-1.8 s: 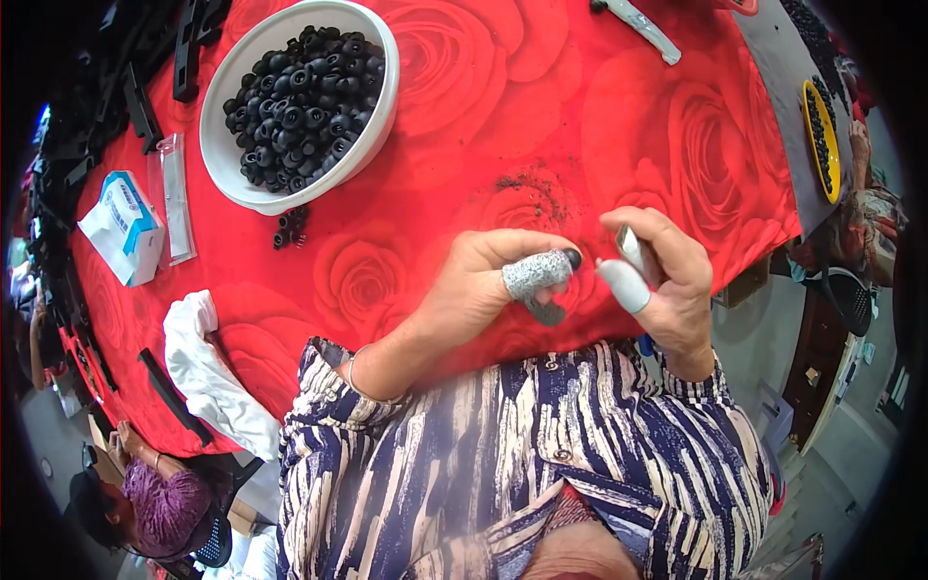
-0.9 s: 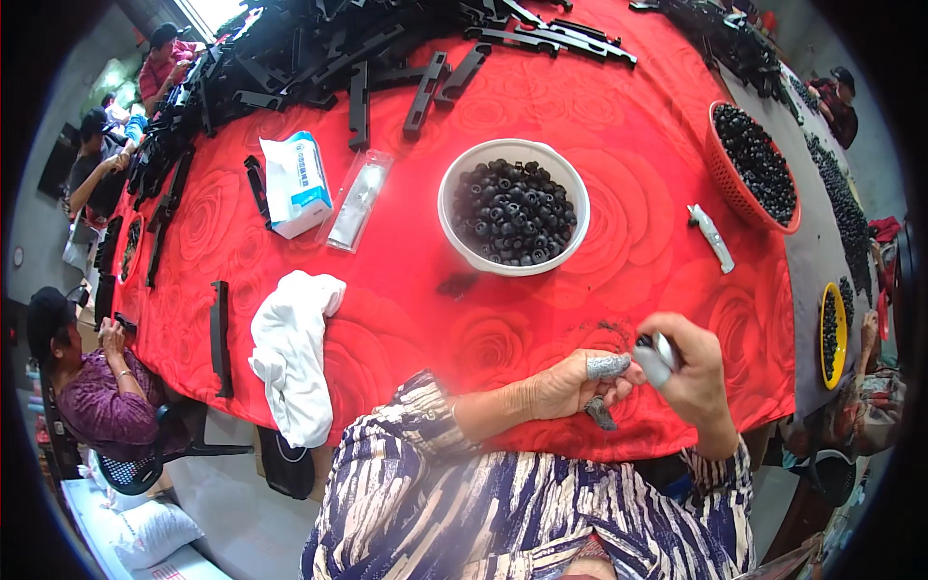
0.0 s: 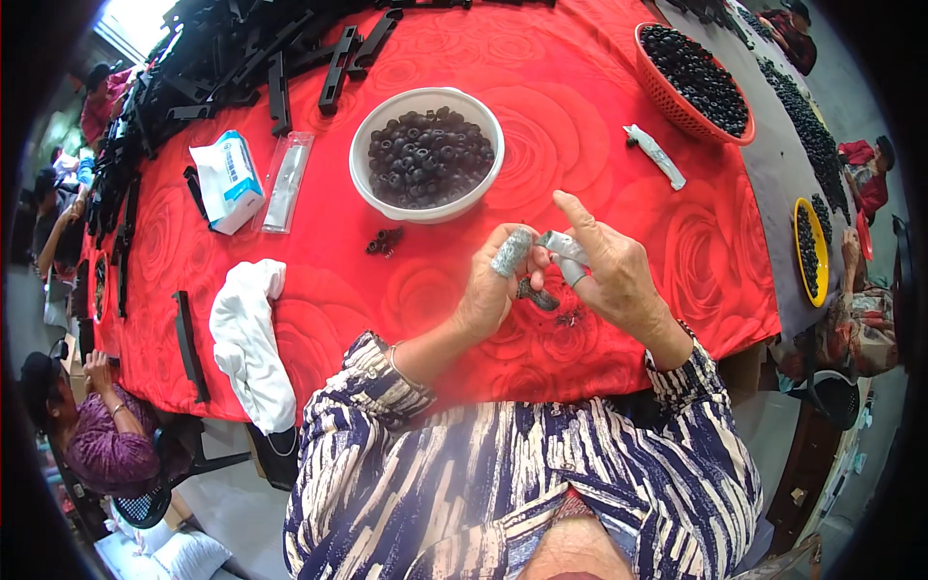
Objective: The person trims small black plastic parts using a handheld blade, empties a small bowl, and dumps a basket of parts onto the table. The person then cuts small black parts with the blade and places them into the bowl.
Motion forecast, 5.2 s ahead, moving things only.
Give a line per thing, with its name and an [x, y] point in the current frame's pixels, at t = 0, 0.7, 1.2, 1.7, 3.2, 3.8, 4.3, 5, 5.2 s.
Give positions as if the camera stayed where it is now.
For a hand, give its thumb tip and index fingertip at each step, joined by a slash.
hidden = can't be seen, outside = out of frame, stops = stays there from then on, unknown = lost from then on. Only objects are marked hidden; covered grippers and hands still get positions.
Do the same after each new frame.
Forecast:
straight tape-wrapped blade: [566, 246] [577, 224] [589, 195] [627, 197] [649, 218] stops
heap of small black plastic parts: [429, 158] [429, 158] [429, 158] [429, 158] [429, 158] [429, 158] [429, 158] [411, 153] [419, 152]
left hand: [515, 235]/[531, 232] [530, 257]/[533, 269] [507, 231]/[520, 228] [502, 239]/[506, 220] [539, 361]/[531, 332] [478, 570]/[478, 579] [394, 288]/[406, 253] [393, 178]/[407, 175] [401, 175]/[417, 162]
right hand: [567, 255]/[562, 193] [573, 236]/[579, 213] [584, 203]/[590, 184] [625, 203]/[632, 193] [589, 223]/[585, 210] [586, 230]/[584, 219] [586, 230]/[584, 221] [579, 226]/[576, 218] [579, 226]/[576, 218]

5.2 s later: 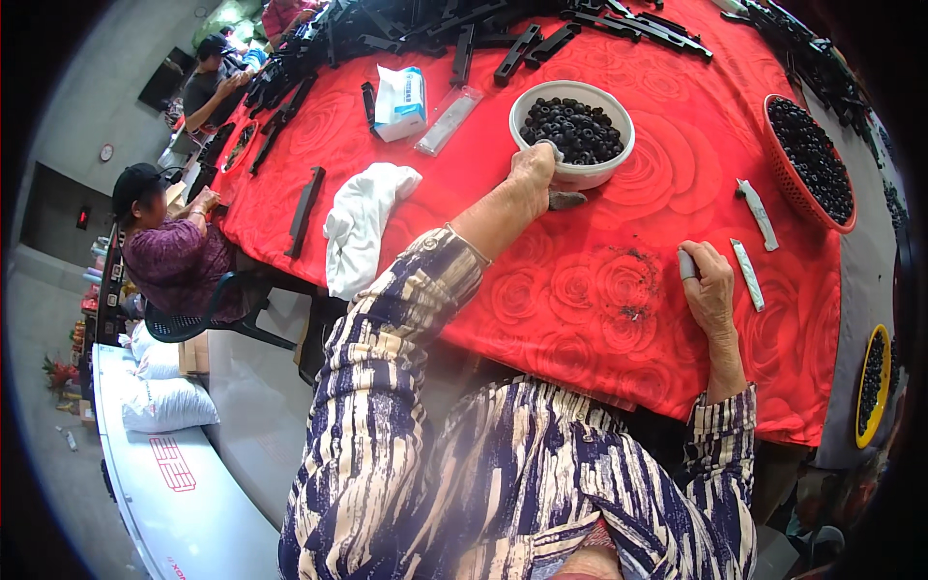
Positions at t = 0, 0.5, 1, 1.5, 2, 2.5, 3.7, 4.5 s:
white plastic bowl: [571, 132] [581, 130] [418, 189] [314, 361] [389, 347] [385, 331] [377, 320] [343, 366]
heap of small black plastic parts: [571, 130] [581, 123] [418, 178] [313, 362] [389, 343] [400, 327] hidden hidden
left hand: [551, 149]/[567, 149] [567, 135]/[572, 136] [356, 214]/[400, 208] [298, 398]/[307, 373] [379, 355]/[379, 353] [390, 339]/[375, 341] [390, 336]/[355, 321] [333, 387]/[336, 389]

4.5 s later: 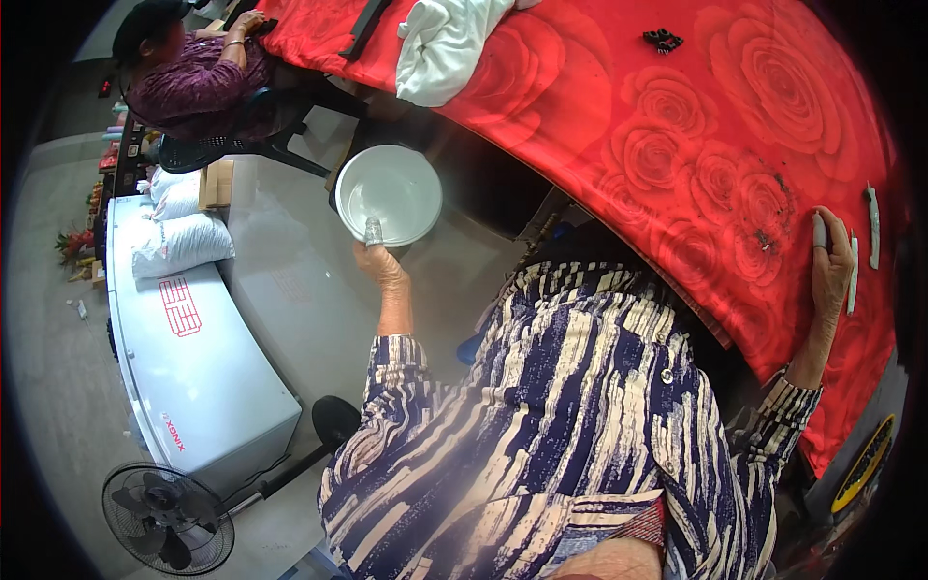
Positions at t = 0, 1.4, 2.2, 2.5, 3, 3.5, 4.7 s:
white plastic bowl: [389, 196] [777, 204] [757, 23] [752, 22] [740, 23] [745, 33] [745, 33]
left hand: [371, 219]/[372, 222] [711, 223]/[740, 145] outside outside outside [715, 133]/[724, 110] [759, 89]/[798, 123]
right hand: [820, 223]/[819, 208] [809, 222]/[811, 216] [808, 226]/[811, 221] [807, 226]/[808, 218] [808, 230]/[810, 223] [808, 233]/[811, 228] [766, 187]/[784, 202]

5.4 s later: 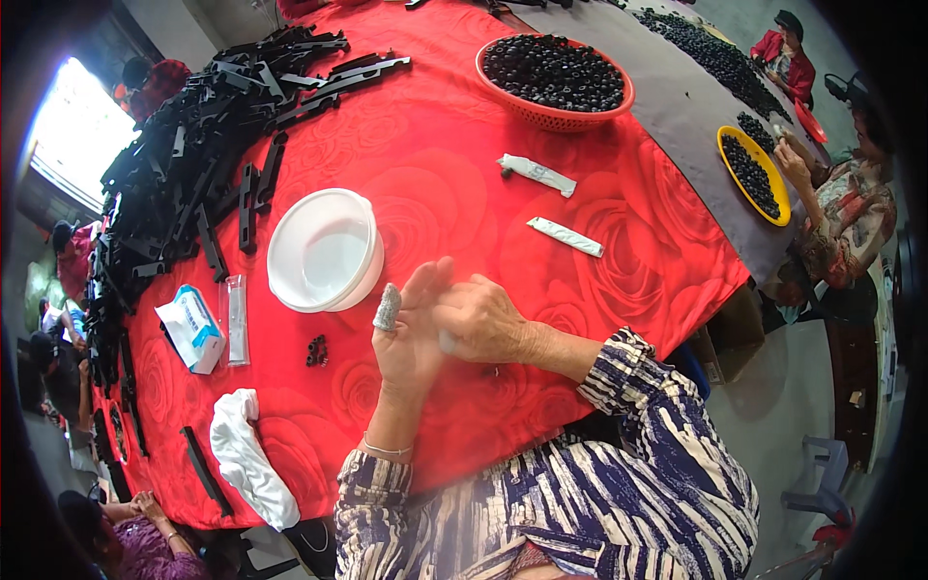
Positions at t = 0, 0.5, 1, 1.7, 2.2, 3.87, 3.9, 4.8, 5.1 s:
straight tape-wrapped blade: [566, 236] [566, 236] [566, 236] [561, 236] hidden [614, 249] [614, 249] [614, 249] [601, 241]
curved tape-wrapped blade: [538, 174] [533, 172] [585, 178] [616, 199] stops
small black plastic part: [506, 171] [506, 171] [506, 171] [506, 171] [506, 171] hidden hidden [493, 344] [482, 340]
left hand: [388, 296]/[427, 265] [380, 294]/[422, 269] [370, 296]/[413, 273] [374, 297]/[417, 275] [378, 300]/[420, 278] [470, 345]/[487, 339] [469, 347]/[486, 340] [474, 356]/[492, 346] [470, 342]/[487, 333]
right hand: [446, 328]/[455, 326] [548, 180]/[558, 164] [596, 190]/[600, 180] [566, 242]/[570, 231] [550, 215]/[555, 201] [489, 354]/[478, 330] [487, 357]/[479, 332] [509, 364]/[507, 350] [606, 241]/[614, 225]

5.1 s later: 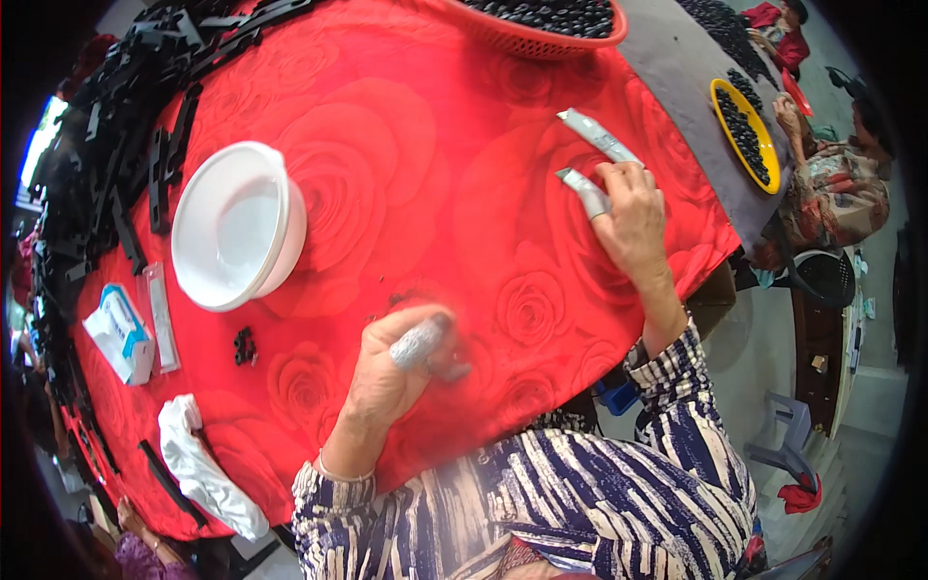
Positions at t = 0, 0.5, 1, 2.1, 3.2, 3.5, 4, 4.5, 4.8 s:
straight tape-wrapped blade: [584, 188] [517, 269] [474, 305] [470, 311] [471, 311] [473, 309] [483, 342] [488, 359] [512, 363]
small black plastic part: [441, 320] [451, 326] [457, 331] [459, 331] [460, 330] [460, 329] [432, 316] [457, 330] [467, 327]
left hand: [426, 324]/[447, 308] [432, 333]/[454, 317] [439, 344]/[456, 318] [434, 339]/[454, 314] [437, 340]/[454, 314] [437, 339]/[453, 314] [413, 322]/[433, 305] [441, 331]/[459, 326] [446, 329]/[467, 316]
right hand: [591, 189]/[602, 170] [534, 275]/[511, 252] [485, 319]/[465, 288] [472, 317]/[461, 295] [473, 318]/[465, 297] [474, 315]/[464, 296] [477, 349]/[470, 329] [472, 346]/[445, 318] [472, 339]/[464, 324]

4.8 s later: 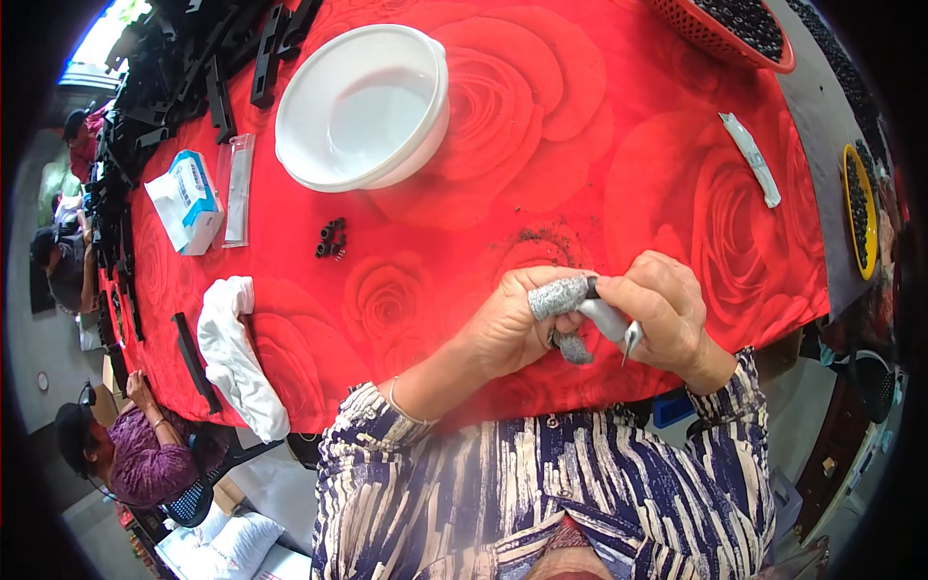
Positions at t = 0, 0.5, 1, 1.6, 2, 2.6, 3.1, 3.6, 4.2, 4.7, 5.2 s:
straight tape-wrapped blade: [632, 338] [639, 323] [636, 285] [630, 350] [627, 359] [608, 273] [606, 278] [605, 277] [610, 300] [611, 317] [623, 345]
small black plastic part: [592, 287] [593, 283] [597, 282] [595, 311] [593, 297] stops
left hand: [574, 283]/[595, 276] [569, 283]/[592, 268] [582, 311]/[592, 269] [578, 308]/[600, 302] [572, 290]/[595, 284] [565, 285]/[588, 272] [565, 293]/[587, 273] [566, 289]/[586, 274] [577, 288]/[596, 284] [575, 289]/[594, 281] [578, 281]/[603, 285]
right hand: [598, 301]/[606, 283] [599, 296]/[616, 281] [593, 308]/[602, 272] [594, 327]/[597, 289] [606, 322]/[607, 290] [613, 291]/[605, 262] [607, 291]/[600, 269] [610, 299]/[602, 268] [611, 311]/[604, 287] [597, 312]/[595, 271] [609, 315]/[610, 288]

